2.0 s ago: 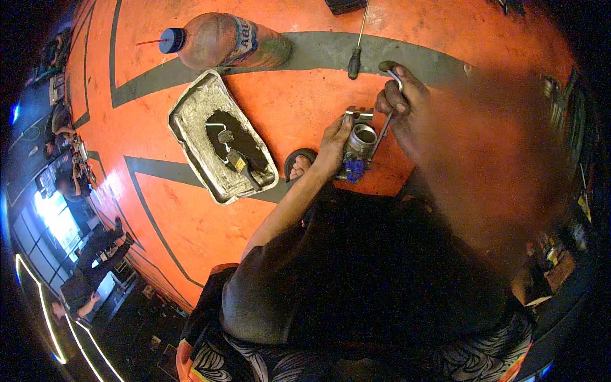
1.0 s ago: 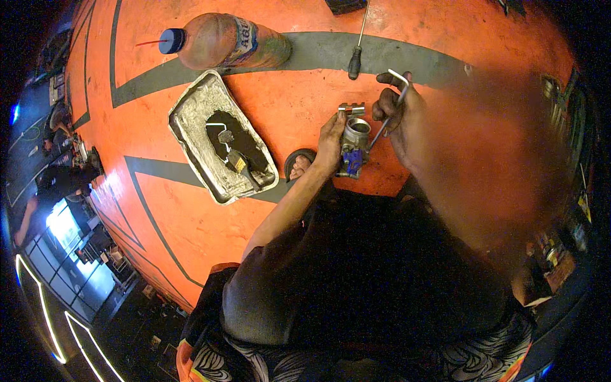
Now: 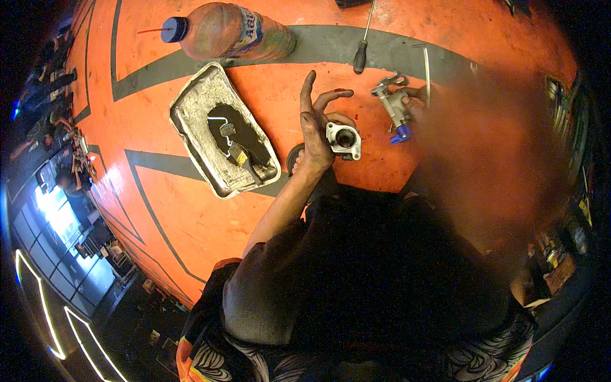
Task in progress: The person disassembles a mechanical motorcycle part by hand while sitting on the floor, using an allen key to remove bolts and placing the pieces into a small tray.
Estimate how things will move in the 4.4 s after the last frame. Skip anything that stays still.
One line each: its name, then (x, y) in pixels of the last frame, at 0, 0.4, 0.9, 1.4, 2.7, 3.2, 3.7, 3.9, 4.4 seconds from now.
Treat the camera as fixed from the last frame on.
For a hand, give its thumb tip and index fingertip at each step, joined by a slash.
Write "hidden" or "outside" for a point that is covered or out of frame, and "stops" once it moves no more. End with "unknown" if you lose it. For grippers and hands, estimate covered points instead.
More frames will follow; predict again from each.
L-shaped steel allen key: (427, 74) (437, 66) (431, 69) (417, 66) (417, 66) (417, 66) (417, 66) (417, 66) hidden
metal throttle body with blue sensor: (396, 110) (407, 98) (407, 100) (385, 121) hidden hidden hidden hidden hidden
silver flanged intake manifold: (344, 140) (339, 147) (342, 153) (340, 157) (299, 142) (318, 144) (327, 150) (329, 171) (337, 190)
left hand: (297, 118)/(305, 76) (307, 139)/(306, 73) (312, 164)/(308, 72) (287, 164)/(302, 70) (261, 93)/(308, 67) (243, 93)/(298, 62) (233, 127)/(282, 66) (226, 177)/(282, 71) (246, 201)/(318, 80)
right hand: (397, 98)/(402, 92) (420, 94)/(425, 88) (429, 94)/(431, 89) (422, 90)/(432, 81) (424, 95)/(430, 87) (430, 96)/(438, 89) (432, 110)/(432, 98) (386, 176)/(370, 149) (386, 185)/(367, 189)

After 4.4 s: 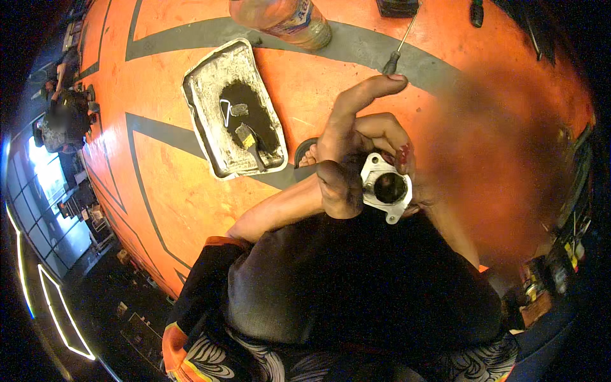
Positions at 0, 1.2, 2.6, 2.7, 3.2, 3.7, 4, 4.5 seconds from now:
silver flanged intake manifold: (387, 187) (378, 183) (352, 140) (353, 136) (368, 140) (412, 149) (409, 125) hidden
left hand: (299, 175)/(382, 76) (308, 191)/(384, 71) (254, 97)/(322, 47) (252, 99)/(318, 46) (303, 101)/(336, 57) (273, 222)/(287, 208) (282, 241)/(302, 216) (274, 241)/(280, 228)
right hand: (404, 196)/(383, 195) (425, 182)/(388, 187) (429, 173)/(375, 169) (420, 164)/(375, 154) (394, 106)/(354, 109) (415, 123)/(392, 121) (423, 110)/(400, 112) (425, 105)/(400, 99)

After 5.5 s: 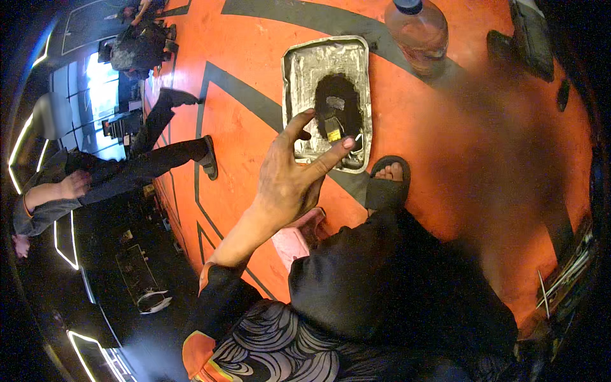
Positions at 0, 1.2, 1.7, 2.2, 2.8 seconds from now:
silver flanged intake manifold: hidden (475, 182) (485, 182) (441, 187) (407, 162)
left hand: (320, 175)/(355, 155) (356, 236)/(365, 223) (347, 212)/(342, 199) (429, 205)/(446, 152) (420, 165)/(421, 152)
right hand: (457, 175)/(438, 167) (468, 168)/(454, 159) (490, 165)/(472, 160) (452, 163)/(433, 160) (491, 191)/(486, 174)

